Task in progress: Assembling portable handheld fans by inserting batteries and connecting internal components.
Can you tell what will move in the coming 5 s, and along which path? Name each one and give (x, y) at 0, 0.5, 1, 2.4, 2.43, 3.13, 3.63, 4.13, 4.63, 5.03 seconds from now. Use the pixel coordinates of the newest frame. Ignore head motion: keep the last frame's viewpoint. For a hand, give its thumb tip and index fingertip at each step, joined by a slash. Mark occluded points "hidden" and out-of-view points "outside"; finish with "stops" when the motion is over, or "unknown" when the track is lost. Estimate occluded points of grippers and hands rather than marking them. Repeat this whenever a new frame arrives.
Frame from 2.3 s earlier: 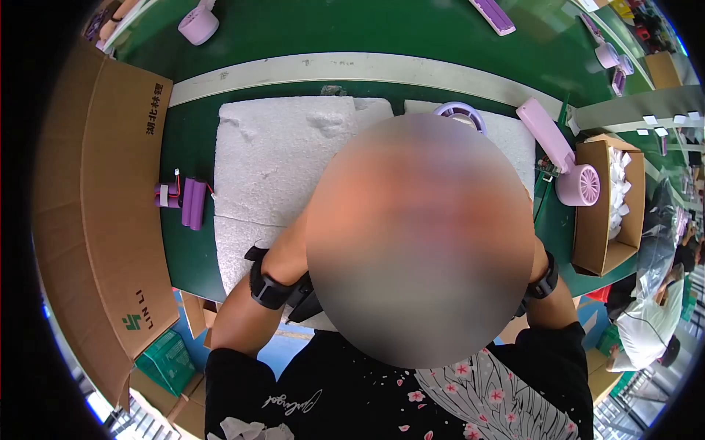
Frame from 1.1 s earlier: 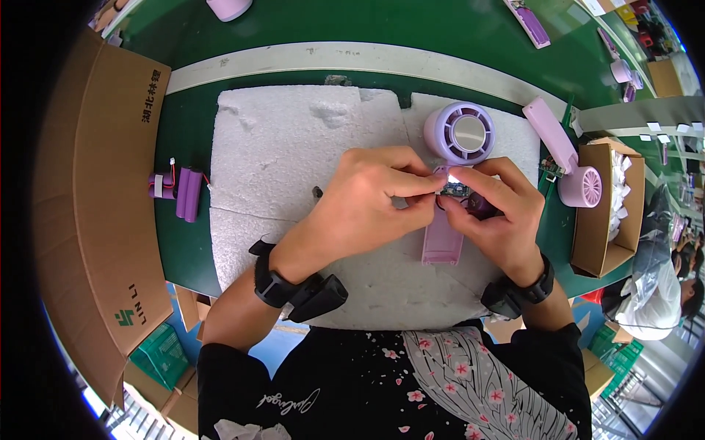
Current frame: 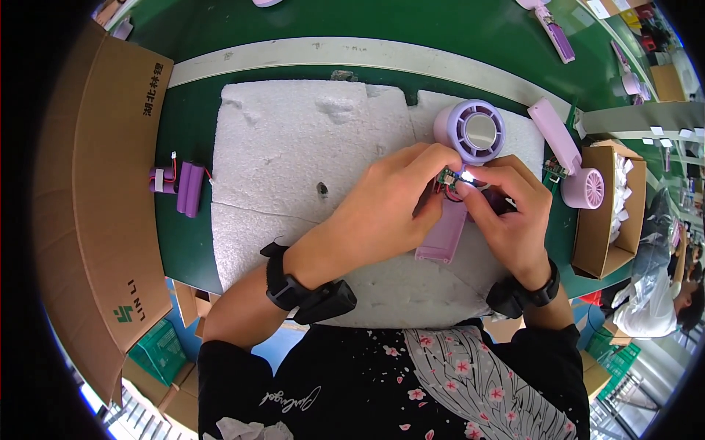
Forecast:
lilac handheld fan with open handle: (457, 176) (459, 176) (458, 176) (440, 154) (441, 153) (439, 155) (430, 158) (424, 155) stops
purple two-cell battery pack: (495, 200) (495, 208) (494, 210) (482, 192) (482, 191) (480, 194) (472, 193) (466, 189) (470, 183) (464, 206)
left hand: (433, 193)/(455, 165) (435, 199)/(454, 170) (438, 200)/(452, 171) (417, 180)/(450, 156) (418, 180)/(451, 155) (419, 181)/(450, 158) (411, 184)/(442, 161) (406, 177)/(434, 156) (399, 174)/(426, 153) (405, 176)/(433, 153)
right hand: (464, 189)/(469, 170) (462, 197)/(465, 180) (465, 197)/(467, 179) (480, 213)/(487, 180) (484, 211)/(490, 182) (490, 213)/(496, 206) (486, 213)/(490, 203) (475, 208)/(478, 202) (590, 190)/(602, 173) (456, 217)/(448, 161)

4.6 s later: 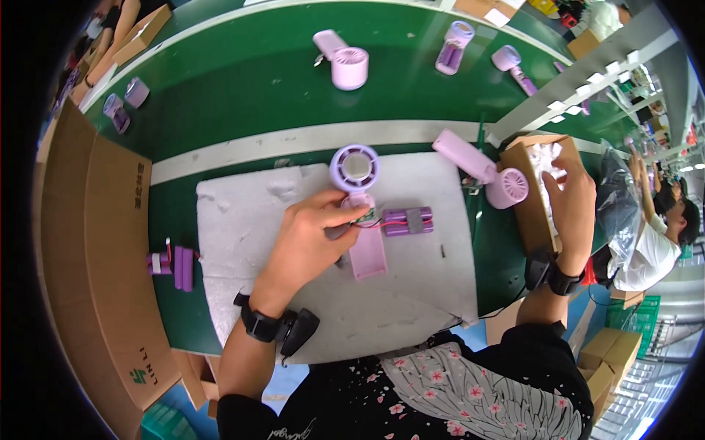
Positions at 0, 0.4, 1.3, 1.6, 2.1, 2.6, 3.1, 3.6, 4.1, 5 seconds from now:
lilac handheld fan with open handle: (360, 208) (357, 207) (349, 206) (349, 203) (346, 200) (342, 202) (346, 205) (340, 205) (351, 202) (353, 210)
purple two-cell battery pack: (408, 221) (408, 241) (393, 280) (380, 268) (374, 262) (375, 253) (373, 251) (365, 246) (365, 244) (362, 250)
left hand: (349, 231)/(364, 208) (354, 231)/(369, 207) (359, 235)/(373, 210) (358, 232)/(375, 209) (355, 230)/(375, 207) (355, 229)/(375, 207) (358, 233)/(374, 207) (374, 253)/(377, 208) (370, 263)/(376, 209) (371, 249)/(376, 198)
right hand: (523, 187)/(530, 167) (407, 253)/(385, 209) (407, 297)/(377, 259) (398, 297)/(371, 247) (392, 294)/(381, 251) (401, 285)/(390, 249) (396, 281)/(392, 255) (396, 277)/(399, 254) (387, 280)/(388, 238) (384, 265)/(374, 222)

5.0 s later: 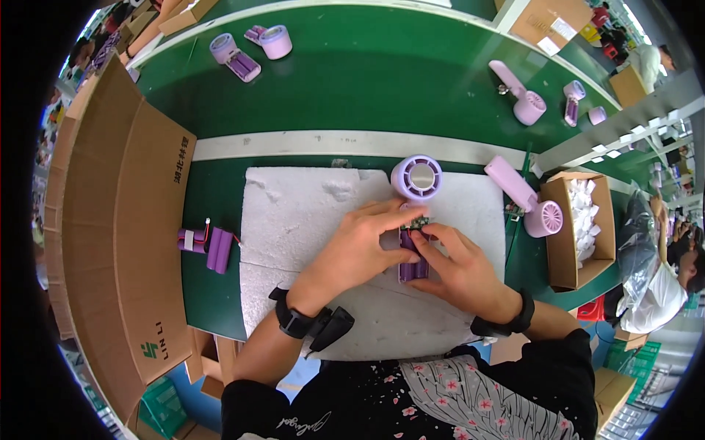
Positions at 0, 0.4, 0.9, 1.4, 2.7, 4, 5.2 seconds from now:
lilac handheld fan with open handle: (415, 217) (446, 43) stops
lilac handheld fan with open handle: (520, 93) (516, 90) (511, 62) (414, 232) (428, 227) stops
purple two-cell battery pack: (413, 255) (444, 54) stops
purple two-cell battery pack: (193, 240) (193, 240) (193, 240) (199, 239) (446, 254) (447, 256) (457, 233)
left hand: (410, 254)/(423, 205) (394, 199)/(388, 160) (327, 168)/(316, 137) (210, 224)/(207, 215) (407, 255)/(407, 241) (408, 255)/(414, 244) (413, 247)/(417, 239)
right hand: (418, 270)/(417, 228) (506, 88)/(530, 79) (542, 57)/(559, 27) (406, 197)/(416, 156) (424, 249)/(421, 234) (429, 256)/(426, 243) (431, 248)/(426, 237)

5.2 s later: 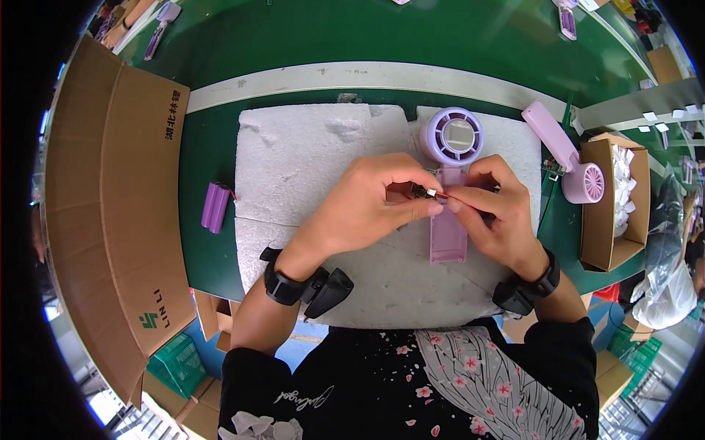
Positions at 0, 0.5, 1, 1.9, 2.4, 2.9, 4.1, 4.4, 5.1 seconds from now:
purple two-cell battery pack: (485, 191) (482, 193) (481, 194) (478, 205) (476, 203) (485, 207) (485, 203) (490, 211) (485, 210)
left hand: (432, 203)/(437, 194) (424, 214)/(440, 189) (424, 211)/(430, 183) (422, 202)/(442, 173) (421, 198)/(438, 181) (431, 209)/(445, 174) (427, 205)/(458, 186) (430, 206)/(463, 187) (421, 200)/(457, 176)
right hand: (452, 204)/(447, 191) (450, 209)/(447, 196) (449, 208)/(449, 196) (448, 204)/(452, 171) (443, 201)/(450, 167) (456, 196)/(460, 173) (459, 196)/(465, 172) (458, 223)/(468, 173) (463, 229)/(464, 173)

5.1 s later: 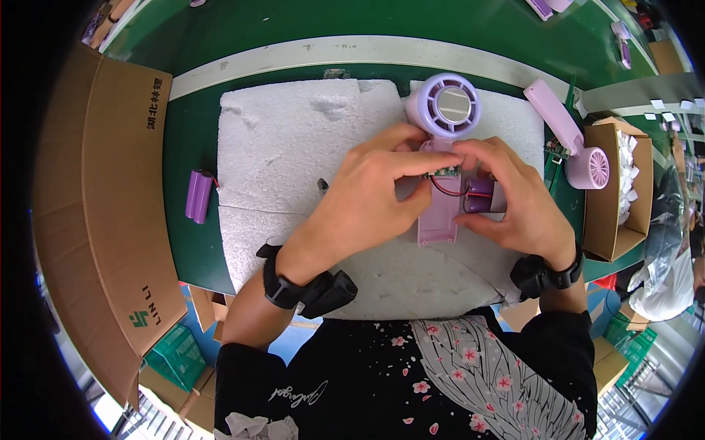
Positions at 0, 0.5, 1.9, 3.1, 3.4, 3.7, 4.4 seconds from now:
lilac handheld fan with open handle: (441, 156) (434, 151) (433, 153) (427, 145) (426, 147) (426, 145) (421, 149)
purple two-cell battery pack: (485, 195) (478, 184) (476, 184) (464, 227) (434, 228) (421, 214) (425, 205)
left hand: (416, 184)/(455, 158) (410, 177)/(448, 149) (413, 176)/(446, 150) (411, 180)/(438, 147) (416, 177)/(440, 145) (412, 170)/(444, 146) (416, 168)/(447, 147)
right hand: (462, 214)/(463, 154) (493, 200)/(498, 190) (500, 198)/(500, 186) (489, 287)/(448, 193) (461, 258)/(433, 214) (448, 252)/(429, 200) (460, 247)/(450, 202)

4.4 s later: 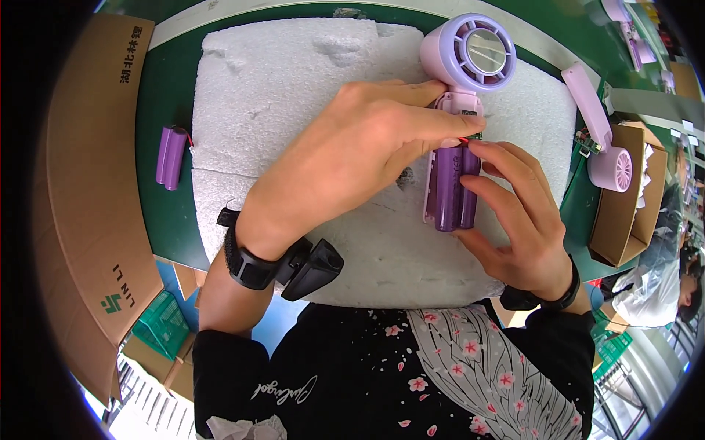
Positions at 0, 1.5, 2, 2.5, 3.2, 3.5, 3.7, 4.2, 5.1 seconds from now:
lilac handheld fan with open handle: (460, 114) (459, 109) (480, 125) outside stops
lilac handheld fan with open handle: (600, 133) (600, 133) (600, 133) (600, 133) (551, 128) (480, 138) (473, 138) (484, 147) (484, 147)
purple two-cell battery pack: (455, 187) (452, 173) (470, 197) outside stops
purple two-cell battery pack: (171, 157) (171, 157) (171, 157) (171, 157) (171, 157) (171, 157) (181, 149) (438, 196) (523, 196)
left hand: (431, 136)/(472, 117) (448, 170)/(477, 110) (427, 177)/(462, 121) (405, 96)/(414, 44) (357, 47)/(365, 21) (179, 148)/(174, 108) (189, 158)/(184, 118) (427, 215)/(447, 138) (436, 143)/(457, 120)
right hand: (466, 229)/(467, 180) (459, 211)/(475, 135) (438, 219)/(441, 154) (551, 72)/(572, 27) (537, 149)/(556, 151) (490, 193)/(489, 200) (500, 182)/(495, 189) (495, 193)/(493, 176) (517, 145)/(514, 137)

